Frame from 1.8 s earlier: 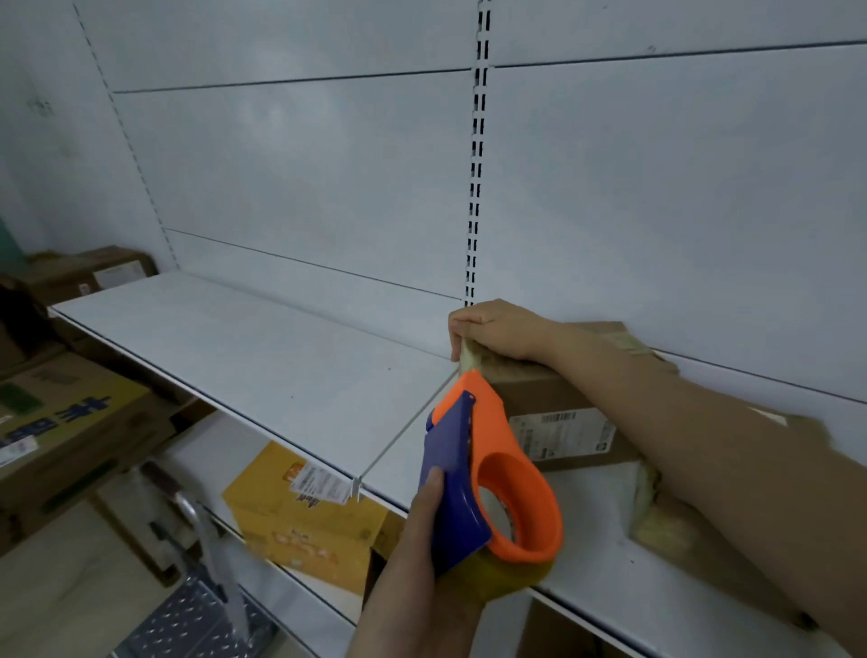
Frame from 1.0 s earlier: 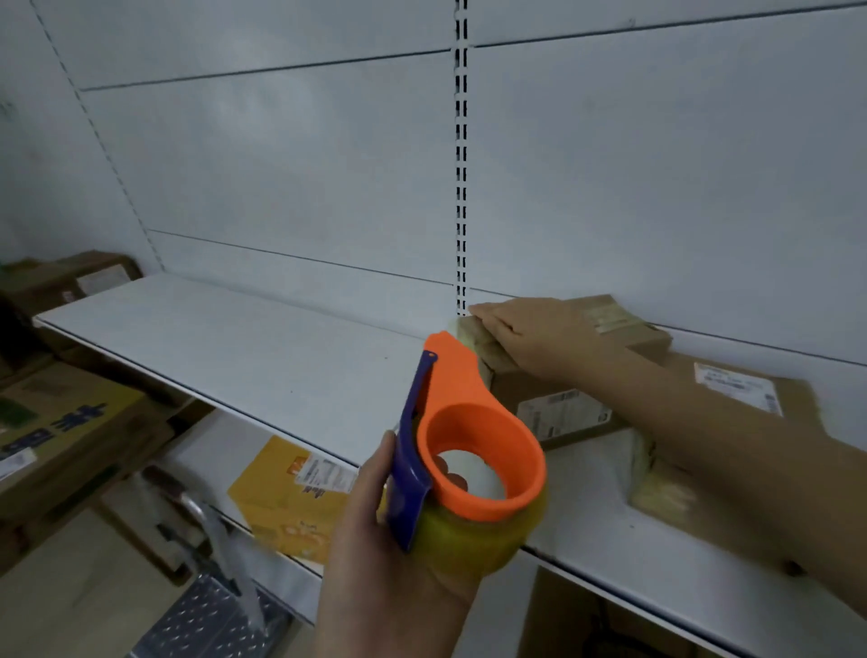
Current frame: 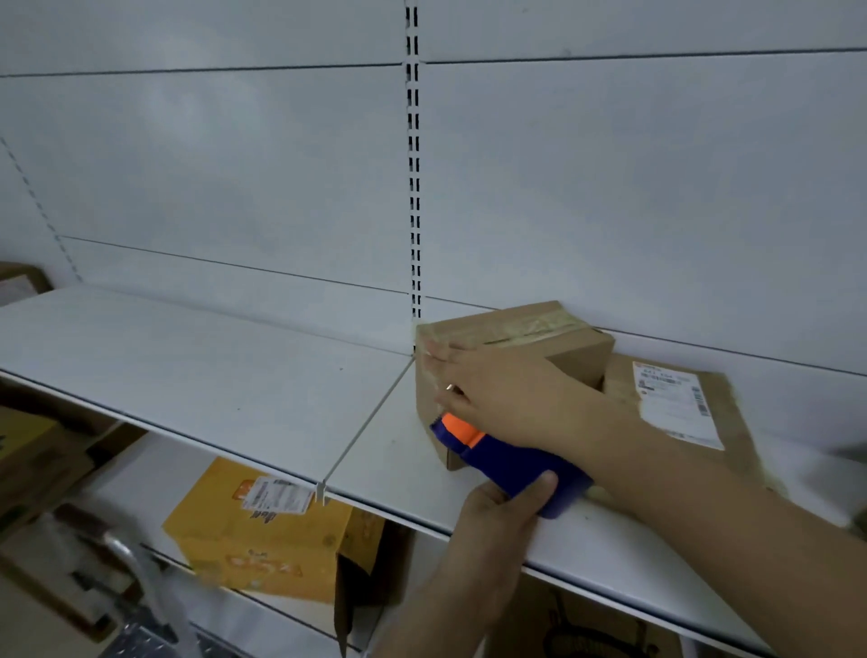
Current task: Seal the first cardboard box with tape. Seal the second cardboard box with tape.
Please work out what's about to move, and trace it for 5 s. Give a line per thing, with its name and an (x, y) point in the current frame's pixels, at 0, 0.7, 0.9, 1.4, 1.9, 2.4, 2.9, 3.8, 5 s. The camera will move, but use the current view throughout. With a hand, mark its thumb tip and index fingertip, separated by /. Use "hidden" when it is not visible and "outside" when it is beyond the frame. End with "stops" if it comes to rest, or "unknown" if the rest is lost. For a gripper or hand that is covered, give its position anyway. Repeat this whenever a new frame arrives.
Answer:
orange and blue tape dispenser: (515, 465) (483, 458) (497, 464) (523, 476) (530, 479) (562, 482) (567, 486) (572, 478) (731, 380)
oblong brown cardboard box: (515, 369) (516, 368) (512, 370) (507, 387) (504, 389) (499, 399) (500, 397) (506, 406) (506, 418)
left hand: (562, 490)/(556, 469) (433, 334)/(454, 317) (429, 337)/(449, 321) (467, 339)/(497, 320) (484, 346)/(506, 329) (485, 346)/(511, 330) (500, 359)/(501, 346) (516, 347)/(514, 319) (537, 356)/(553, 325)
right hand: (439, 385)/(425, 363) (473, 517)/(537, 398) (492, 528)/(522, 448) (527, 527)/(547, 473) (530, 496)/(584, 503) (547, 488)/(619, 502) (548, 490)/(603, 496) (554, 478)/(639, 514) (718, 369)/(800, 426)

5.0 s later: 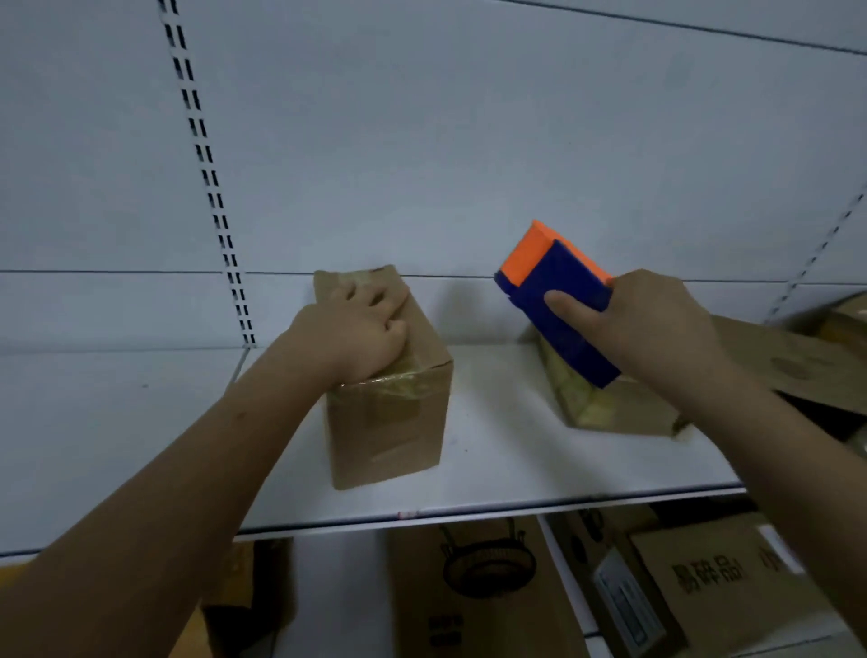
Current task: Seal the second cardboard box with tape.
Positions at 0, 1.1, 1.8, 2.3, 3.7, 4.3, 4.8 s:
orange and blue tape dispenser: (558, 296) (624, 412) (635, 374) (664, 356) (581, 208) (620, 232) (569, 358)
yellowish tape roll: hidden (632, 362) (657, 333) (696, 308) (525, 288) (574, 274) (621, 260)
oblong brown cardboard box: (383, 380) (458, 405) stops
left hand: (396, 312)/(402, 279) (608, 413)/(621, 375) (584, 320)/(604, 314) (600, 351)/(590, 306) (529, 189)/(494, 165) (593, 185)/(533, 176) (539, 315)/(485, 286)
right hand: (549, 288)/(606, 320) (613, 430)/(624, 417) (622, 421)/(627, 408) (672, 397)/(691, 390) (558, 341)/(548, 332) (579, 279)/(593, 265) (655, 217)/(609, 218)

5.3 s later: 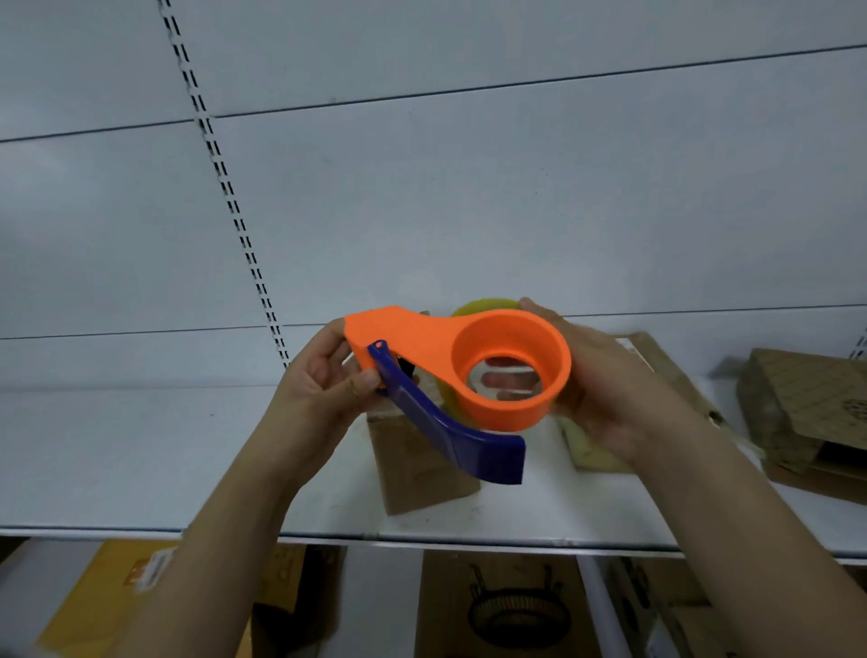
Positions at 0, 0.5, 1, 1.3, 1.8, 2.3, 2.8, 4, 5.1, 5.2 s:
orange and blue tape dispenser: (454, 380) (467, 355) (425, 383) (375, 377) (321, 327) (276, 335) (248, 367) (302, 386) (318, 405) (323, 403)
yellowish tape roll: (490, 355) (518, 365) (477, 385) (435, 359) (361, 318) (309, 328) (283, 384) hidden hidden hidden
oblong brown cardboard box: (423, 441) (423, 441) (423, 441) (423, 441) (423, 441) (423, 441) (420, 403) (451, 389) stops
left hand: (377, 374)/(387, 323) (382, 379)/(382, 332) (338, 399)/(344, 345) (281, 397)/(285, 344) (261, 346)/(248, 305) (255, 299)/(233, 302) (259, 338)/(224, 290) (346, 432)/(266, 319) (360, 435)/(293, 373) (355, 439)/(298, 371)
right hand: (519, 306)/(490, 330) (529, 304)/(493, 337) (485, 292)/(455, 330) (441, 319)/(426, 326) (380, 281)/(368, 282) (308, 311)/(322, 288) (437, 403)/(385, 351) (306, 352)/(313, 356) (328, 340)/(316, 349) (335, 300)/(323, 306)

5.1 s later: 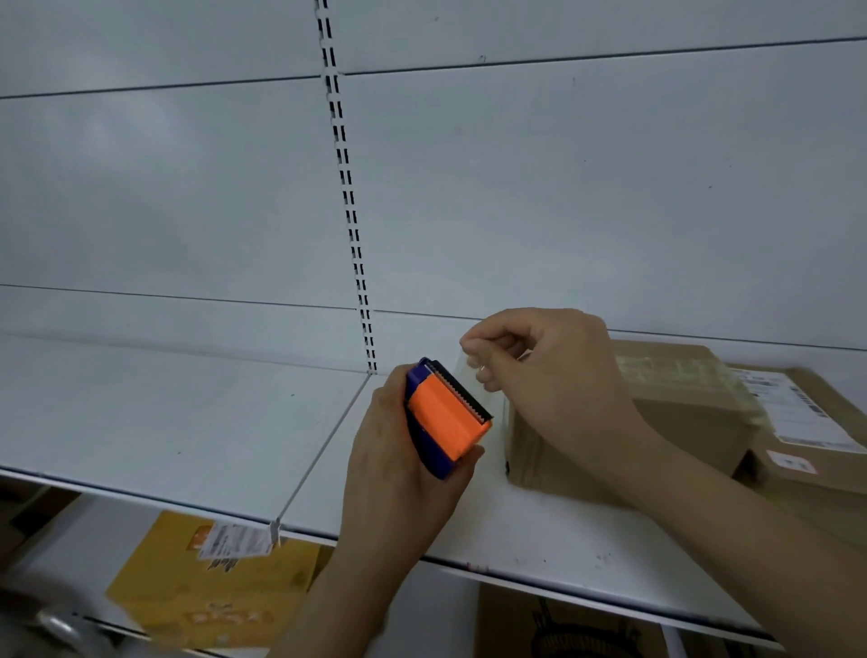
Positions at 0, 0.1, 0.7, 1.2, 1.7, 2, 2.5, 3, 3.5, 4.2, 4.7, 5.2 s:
orange and blue tape dispenser: (444, 414) (446, 411) (474, 506) (523, 499) (537, 506) (537, 516) (518, 499) (529, 500) (537, 500) (557, 540) (577, 534) (675, 526)
yellowish tape roll: hidden hidden (500, 555) (553, 553) (561, 559) (560, 570) (536, 548) (549, 548) (561, 541) (611, 543) (653, 544) hidden
oblong brown cardboard box: (634, 421) (634, 421) (634, 421) (634, 421) (634, 421) (629, 428) (628, 433) (630, 434) (652, 439) (652, 439) (637, 414) (619, 405)
left hand: (484, 455)/(423, 374) (476, 457)/(425, 372) (481, 475)/(479, 407) (529, 468)/(528, 442) (561, 467)/(535, 436) (557, 471)/(530, 442) (529, 464)/(512, 431) (539, 461)/(504, 426) (534, 462)/(498, 420) (495, 373)/(483, 352) (622, 399)/(606, 346) (629, 378)/(587, 352)
right hand: (473, 342)/(463, 352) (493, 296)/(483, 303) (500, 282)/(497, 291) (512, 323)/(512, 327) (522, 326)/(529, 335) (493, 359)/(503, 382) (490, 348)/(495, 377) (526, 340)/(511, 349) (566, 349)/(558, 327) outside/(576, 609) (562, 615)/(602, 622) (710, 622)/(716, 588)

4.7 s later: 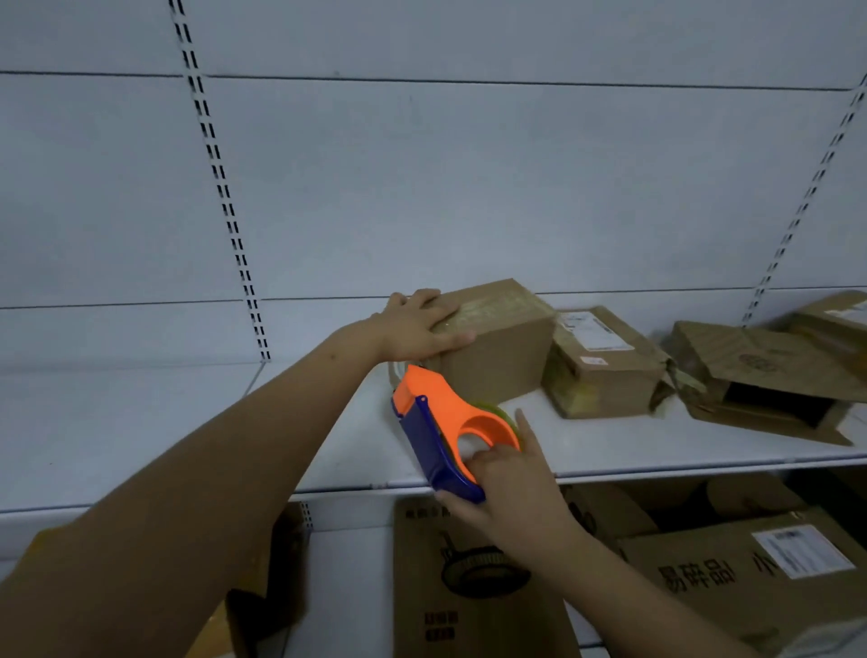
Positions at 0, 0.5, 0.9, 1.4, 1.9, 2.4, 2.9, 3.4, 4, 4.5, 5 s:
orange and blue tape dispenser: (447, 431) (501, 399) (561, 403) (618, 385) (622, 388) (591, 372) (558, 298) (625, 370) (740, 445) (766, 450) (753, 472)
yellowish tape roll: (496, 423) hidden hidden hidden hidden (644, 348) hidden hidden (787, 404) hidden hidden
oblong brown cardboard box: (481, 342) (470, 340) (474, 354) (481, 366) (485, 374) (447, 378) (455, 380) (450, 359) stops
left hand: (470, 332)/(459, 300) (474, 318)/(448, 309) (501, 322)/(515, 301) (535, 323)/(516, 291) (533, 317)/(508, 293) (469, 317)/(439, 296) (484, 322)/(463, 299) (573, 276)/(588, 284) (720, 356)/(739, 369) (716, 348)/(750, 358) (691, 321)/(708, 344)
right hand: (440, 486)/(470, 487) (523, 448)/(528, 432) (568, 437)/(574, 404) (616, 410)/(657, 412) (613, 409)/(674, 425) (565, 393)/(630, 413) (545, 309)/(608, 325) (643, 402)/(639, 410) (763, 484)/(745, 462) (796, 491)/(768, 507) (793, 522)/(764, 543)

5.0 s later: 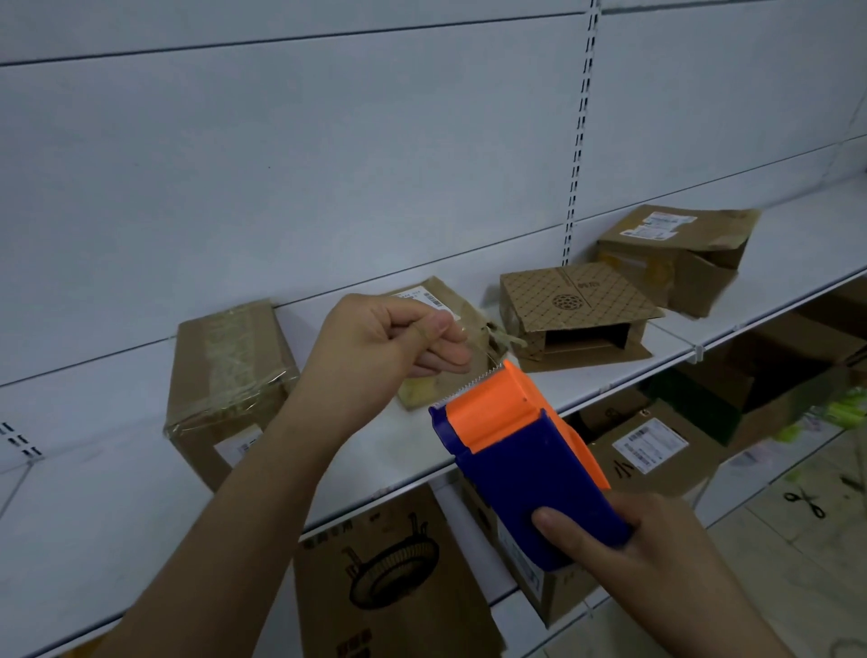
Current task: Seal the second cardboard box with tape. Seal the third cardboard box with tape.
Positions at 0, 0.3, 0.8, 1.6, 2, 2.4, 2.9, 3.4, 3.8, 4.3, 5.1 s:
orange and blue tape dispenser: (522, 459) (539, 457) (516, 452) (473, 466) (499, 470) (573, 438) (592, 340) (528, 342) (512, 320) (509, 328) (556, 351)
yellowish tape roll: hidden hidden hidden hidden hidden hidden (584, 383) (521, 386) hidden hidden (542, 395)
left hand: (437, 311)/(458, 333) (420, 298)/(440, 306) (452, 397)/(451, 356) (469, 527)/(471, 467) (468, 572)/(503, 503) (446, 380)/(446, 344) (490, 324)/(486, 314) (384, 340)/(386, 327) (414, 369)/(411, 341) (428, 346)/(427, 325) (472, 345)/(439, 348)
right hand: (545, 517)/(546, 526) (549, 493)/(555, 525) (514, 472)/(530, 509) (502, 472)/(466, 498) (510, 478)/(495, 488) (579, 436)/(578, 456) (611, 336)/(601, 360) (540, 328)/(538, 367) (520, 308)/(532, 346) (511, 318)/(524, 353) (561, 339)/(559, 375)

